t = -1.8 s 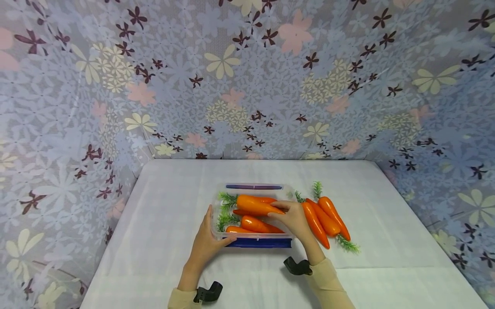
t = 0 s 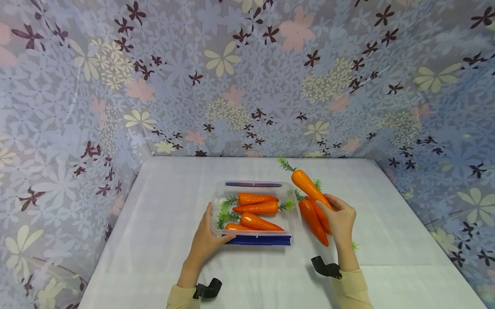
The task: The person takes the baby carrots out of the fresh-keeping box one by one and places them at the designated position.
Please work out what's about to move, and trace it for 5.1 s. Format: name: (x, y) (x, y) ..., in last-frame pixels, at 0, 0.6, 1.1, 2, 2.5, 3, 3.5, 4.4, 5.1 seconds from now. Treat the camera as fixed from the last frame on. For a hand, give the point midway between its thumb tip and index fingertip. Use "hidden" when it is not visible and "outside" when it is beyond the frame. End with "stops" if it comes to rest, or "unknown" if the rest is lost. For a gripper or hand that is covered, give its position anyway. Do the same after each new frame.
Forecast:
orange carrot with green leaves: (309, 187) (327, 191) (339, 194) (343, 202) (340, 206) (340, 207) (341, 206) stops
right hand: (325, 196) (343, 201) (353, 204) (356, 211) (354, 215) (353, 218) (355, 216) (343, 199) (306, 196)

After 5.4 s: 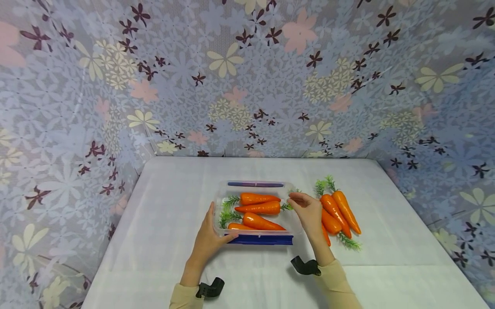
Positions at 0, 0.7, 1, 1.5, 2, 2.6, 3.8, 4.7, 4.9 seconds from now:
plump orange carrot with green leaves: (261, 223) (261, 223) (261, 223) (261, 223) (260, 223) (261, 222) (259, 213) (274, 197) (279, 195)
right hand: (294, 196) (270, 210) (270, 213) (270, 217) (269, 224) (271, 222) (270, 213) (288, 199) (293, 198)

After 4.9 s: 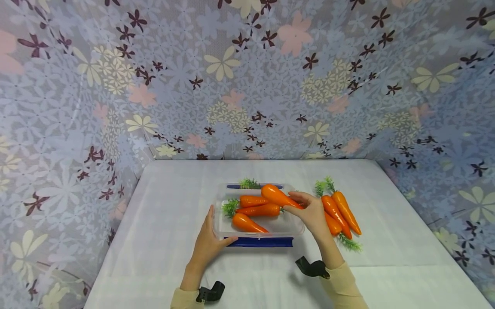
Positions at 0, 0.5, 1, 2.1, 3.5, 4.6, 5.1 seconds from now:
plump orange carrot with green leaves: (278, 197) (317, 189) (351, 199) (358, 213) (360, 219) stops
right hand: (292, 199) (327, 194) (361, 203) (367, 217) (300, 198) (262, 226) (262, 227)

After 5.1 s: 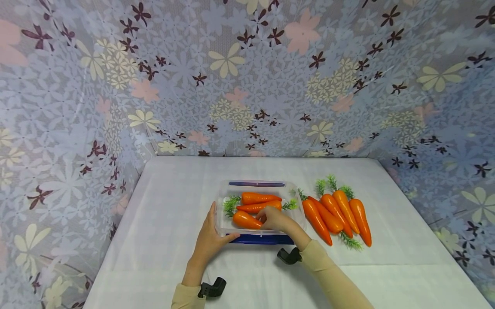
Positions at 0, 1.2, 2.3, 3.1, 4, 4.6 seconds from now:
plump orange carrot with green leaves: (247, 221) (256, 203) (316, 190) (322, 205) (324, 210) hidden
right hand: (264, 225) (272, 204) (328, 197) (335, 211) (334, 213) (314, 193)

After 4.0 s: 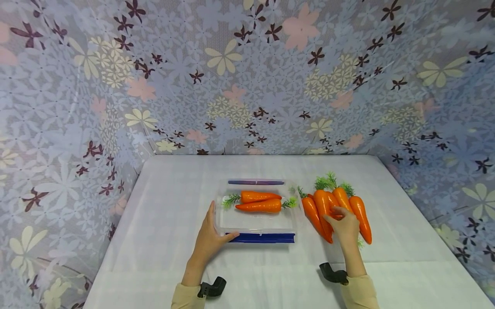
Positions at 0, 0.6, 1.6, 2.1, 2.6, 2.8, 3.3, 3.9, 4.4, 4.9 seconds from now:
slender orange carrot with green leaves: (262, 206) (262, 206) (262, 206) (260, 207) (260, 208) (260, 209) (258, 212) (253, 204) (253, 195) (260, 184)
right hand: (334, 211) (313, 191) (272, 193) (275, 201) (276, 203) (276, 205) (275, 211) (269, 204) (267, 195) (275, 188)

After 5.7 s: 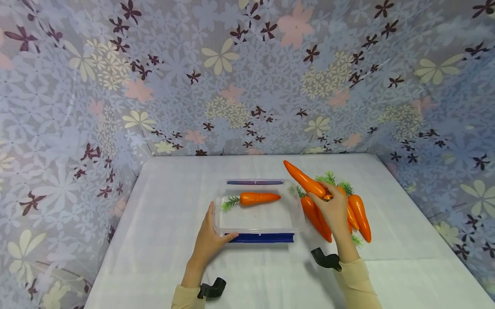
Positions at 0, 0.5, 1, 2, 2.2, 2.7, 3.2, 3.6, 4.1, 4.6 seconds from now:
slender orange carrot with green leaves: (307, 182) (329, 192) (340, 199) (336, 199) (337, 200) (337, 200) (339, 206) stops
right hand: (318, 186) (340, 198) (352, 205) (346, 208) (349, 207) (348, 203) (315, 188) (281, 187) (267, 193) (267, 198)

